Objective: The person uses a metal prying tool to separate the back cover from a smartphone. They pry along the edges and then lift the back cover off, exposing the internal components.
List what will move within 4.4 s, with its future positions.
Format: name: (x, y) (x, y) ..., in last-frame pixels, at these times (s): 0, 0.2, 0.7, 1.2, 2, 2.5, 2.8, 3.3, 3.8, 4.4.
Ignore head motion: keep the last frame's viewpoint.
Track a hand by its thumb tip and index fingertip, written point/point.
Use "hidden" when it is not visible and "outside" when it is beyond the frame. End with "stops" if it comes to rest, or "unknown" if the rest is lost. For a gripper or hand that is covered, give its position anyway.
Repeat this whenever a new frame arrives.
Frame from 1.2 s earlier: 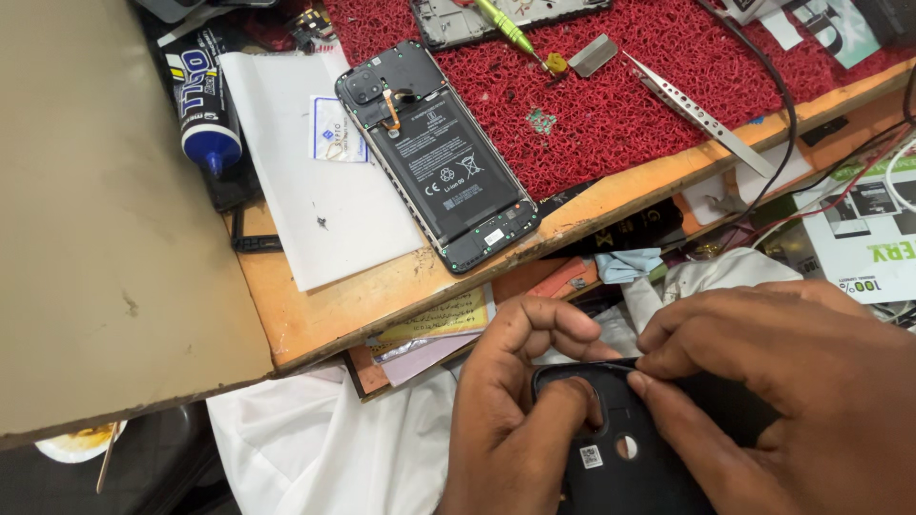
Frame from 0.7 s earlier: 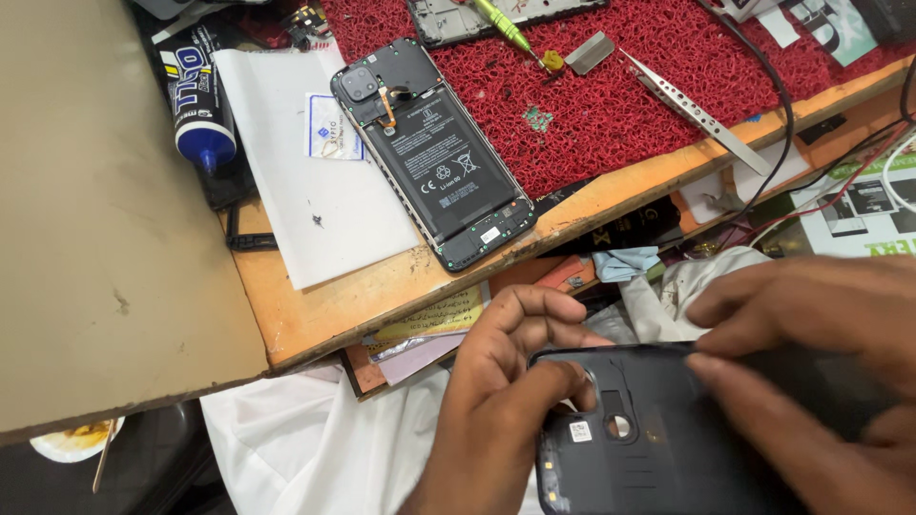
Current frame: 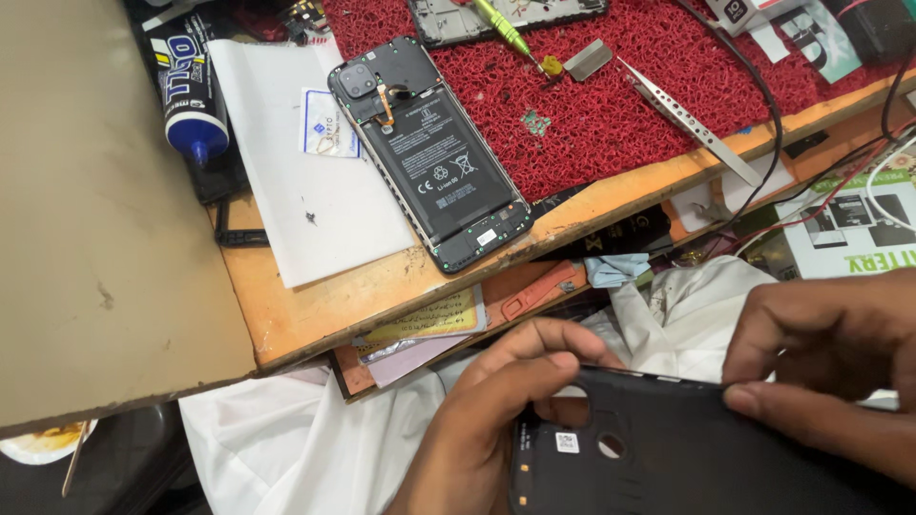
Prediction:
black phone back cover: (676, 458) (654, 454) (615, 465) (600, 471) (596, 468) (613, 463) (656, 458) (664, 465) (655, 467) (654, 465)
left hand: (568, 354)/(595, 345) (494, 357)/(543, 307) (537, 441)/(523, 347) (504, 435)/(513, 369) (494, 429)/(514, 363) (552, 459)/(543, 369) (564, 464)/(563, 393) (569, 475)/(566, 400) (560, 470)/(560, 392) (561, 459)/(566, 380)
right hand: (743, 400)/(761, 381) (703, 415)/(713, 392) (677, 453)/(695, 431) (668, 470)/(700, 454) (671, 476)/(686, 459) (637, 455)/(656, 443) (630, 458)/(644, 459) (640, 461)/(641, 440) (645, 439)/(642, 418) (653, 449)/(646, 422)

